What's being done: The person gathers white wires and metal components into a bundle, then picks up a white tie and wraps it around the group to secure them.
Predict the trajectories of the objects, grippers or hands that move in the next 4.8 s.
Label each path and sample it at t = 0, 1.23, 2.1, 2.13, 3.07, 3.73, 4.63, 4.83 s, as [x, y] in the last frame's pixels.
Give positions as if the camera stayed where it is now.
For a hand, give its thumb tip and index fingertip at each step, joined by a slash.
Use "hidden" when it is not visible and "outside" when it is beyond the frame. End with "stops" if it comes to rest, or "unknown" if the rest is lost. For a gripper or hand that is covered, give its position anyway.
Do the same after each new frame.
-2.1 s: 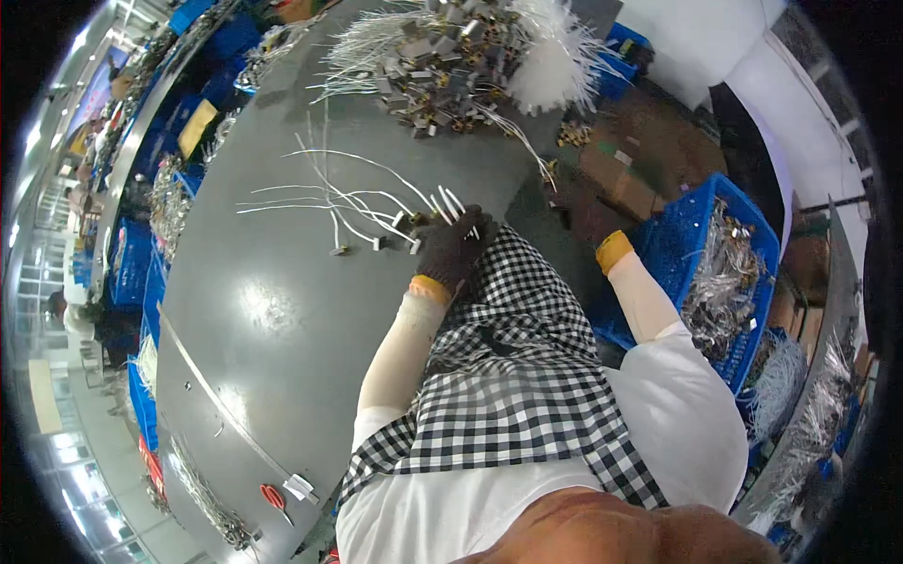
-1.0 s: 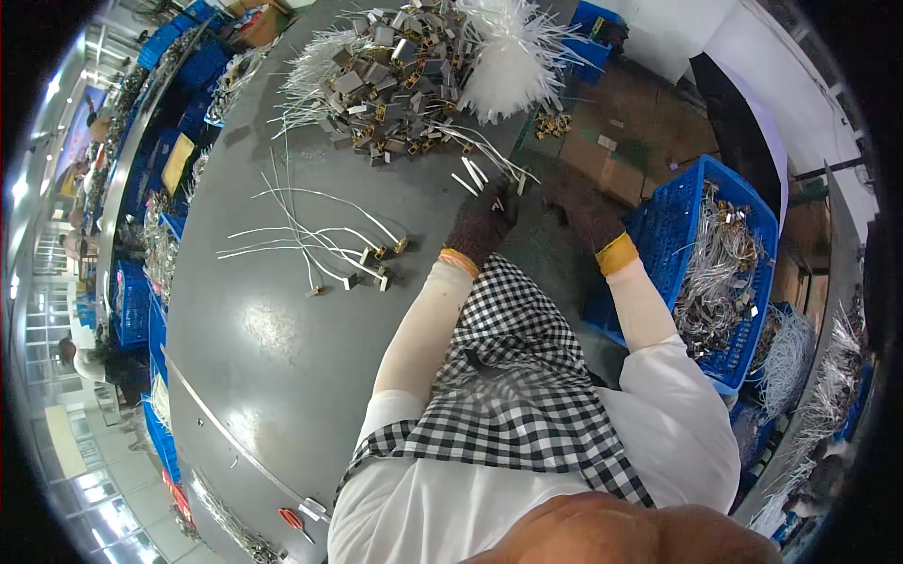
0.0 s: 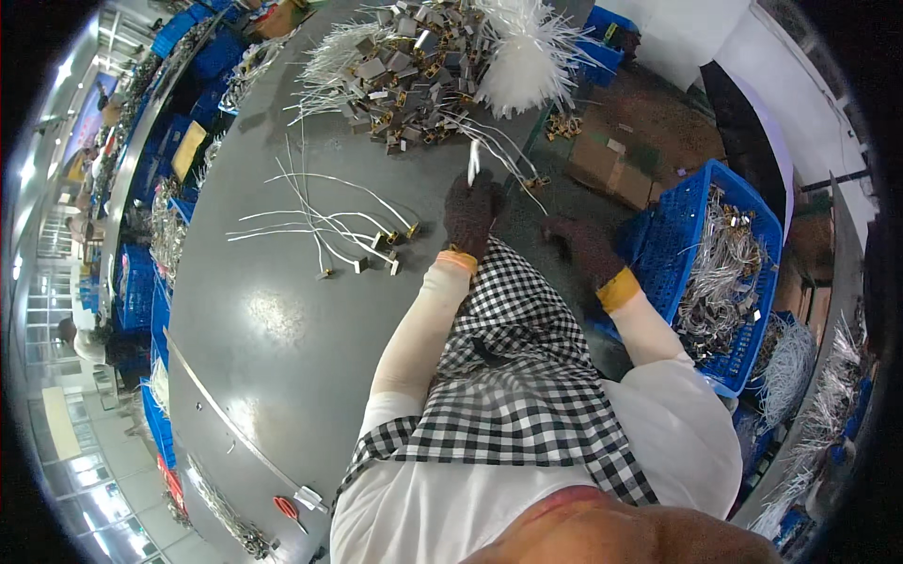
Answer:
bunch of short white sleeves: [473, 159] [377, 170] [374, 233] [367, 236] [377, 269] [332, 281] [440, 220] [445, 199]
white wire with metal component: [519, 179] [531, 254] [453, 267] [450, 268] [420, 272] [348, 244] stops
white wire with metal component: hidden hidden hidden hidden hidden hidden [557, 184] [569, 242]
left hand: [488, 180]/[489, 182] [409, 157]/[412, 152] [408, 249]/[408, 236] [400, 246]/[402, 236] [420, 286]/[423, 272] [352, 285]/[355, 278] [492, 252]/[482, 228] [488, 226]/[480, 210]
right hand: [554, 239]/[543, 230] [618, 369]/[614, 367] [485, 318]/[480, 319] [483, 318]/[477, 318] [433, 310]/[423, 302] [420, 265]/[402, 247] [614, 281]/[616, 281] [641, 345]/[638, 339]

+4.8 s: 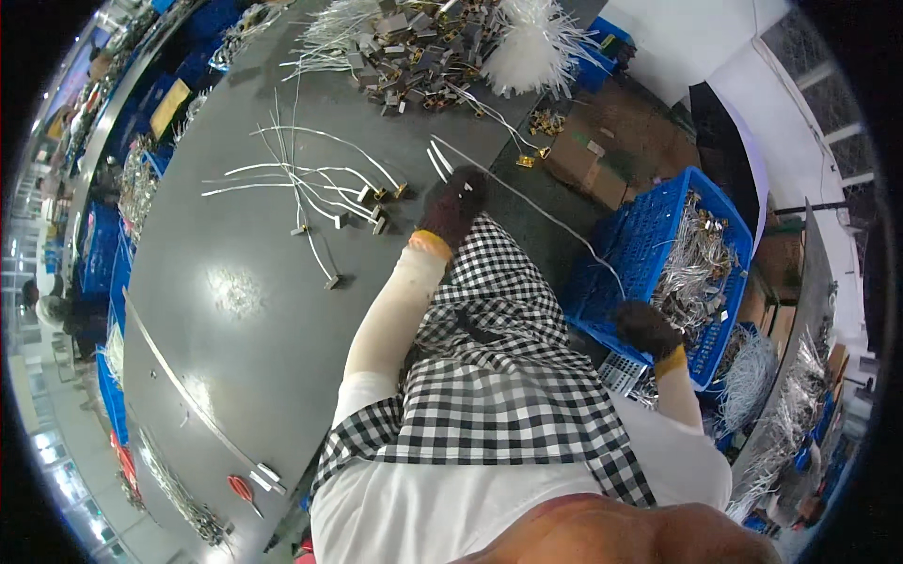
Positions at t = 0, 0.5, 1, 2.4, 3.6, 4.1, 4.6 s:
bunch of short white sleeves: [440, 162] [302, 164] [300, 159] [312, 197] [301, 213] [261, 172] [210, 178]
white wire with metal component: [553, 221] [473, 218] [473, 218] [403, 247] [400, 249] [349, 198] [342, 216]
left hand: [480, 192]/[474, 177] [334, 156]/[338, 141] [325, 156]/[335, 145] [357, 211]/[353, 195] [324, 211]/[337, 197] [300, 159]/[306, 151] [285, 190]/[284, 178]
right hand: [618, 327]/[616, 321] [586, 327]/[576, 321] [586, 331]/[579, 325] [450, 289]/[433, 294] [450, 285]/[429, 285] [358, 221]/[351, 226] [402, 291]/[393, 284]

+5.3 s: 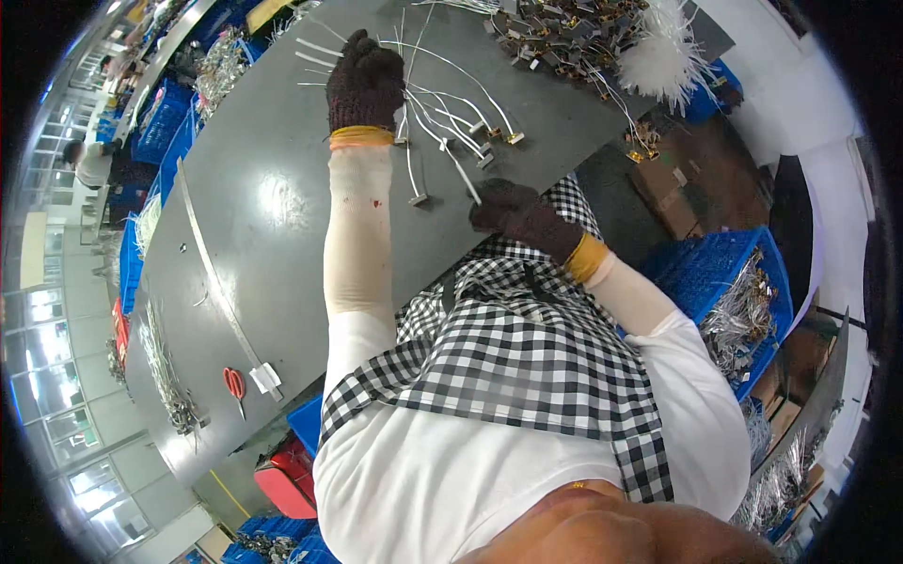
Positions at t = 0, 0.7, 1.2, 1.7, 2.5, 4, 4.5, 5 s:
bunch of short white sleeves: [319, 55] [315, 92] [411, 121] [520, 111] [400, 64] [464, 148] [391, 157] [530, 140]
white wire with metal component: [435, 137] [432, 133] [444, 118] stops
white wire with metal component: hidden hidden [626, 124] [659, 204] [553, 181] [492, 147] [481, 95] [481, 95]
white wire with metal component: hidden hidden hidden [622, 108] [622, 108] [622, 108] [619, 106] [630, 154]
left hand: [387, 69]/[392, 63] [334, 103]/[340, 99] [456, 141]/[452, 121] [544, 140]/[546, 128] [422, 71]/[430, 61] [505, 164]/[516, 150] [422, 159]/[429, 165] [558, 159]/[570, 159]
right hand: [479, 215]/[472, 206] [483, 172]/[484, 154] [639, 163]/[646, 154] [675, 319]/[672, 311] [637, 307]/[629, 314] [518, 196]/[508, 173] [606, 148]/[617, 129] [631, 252]/[626, 250]

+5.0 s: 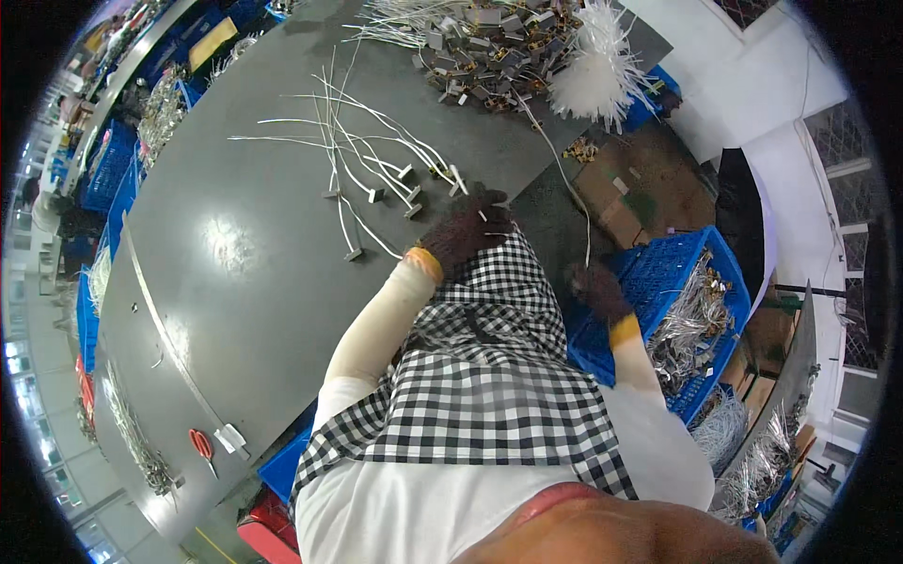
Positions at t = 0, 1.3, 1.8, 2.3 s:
bunch of short white sleeves: [460, 182] [398, 155] [415, 192] [440, 220]
white wire with metal component: [566, 180] [462, 208] [435, 221] [410, 197]
left hand: [490, 199]/[503, 196] [420, 156]/[454, 150] [422, 213]/[430, 190] [437, 226]/[445, 208]
right hand: [575, 278]/[569, 276] [529, 306]/[521, 307] [454, 279]/[444, 280] [458, 249]/[441, 226]

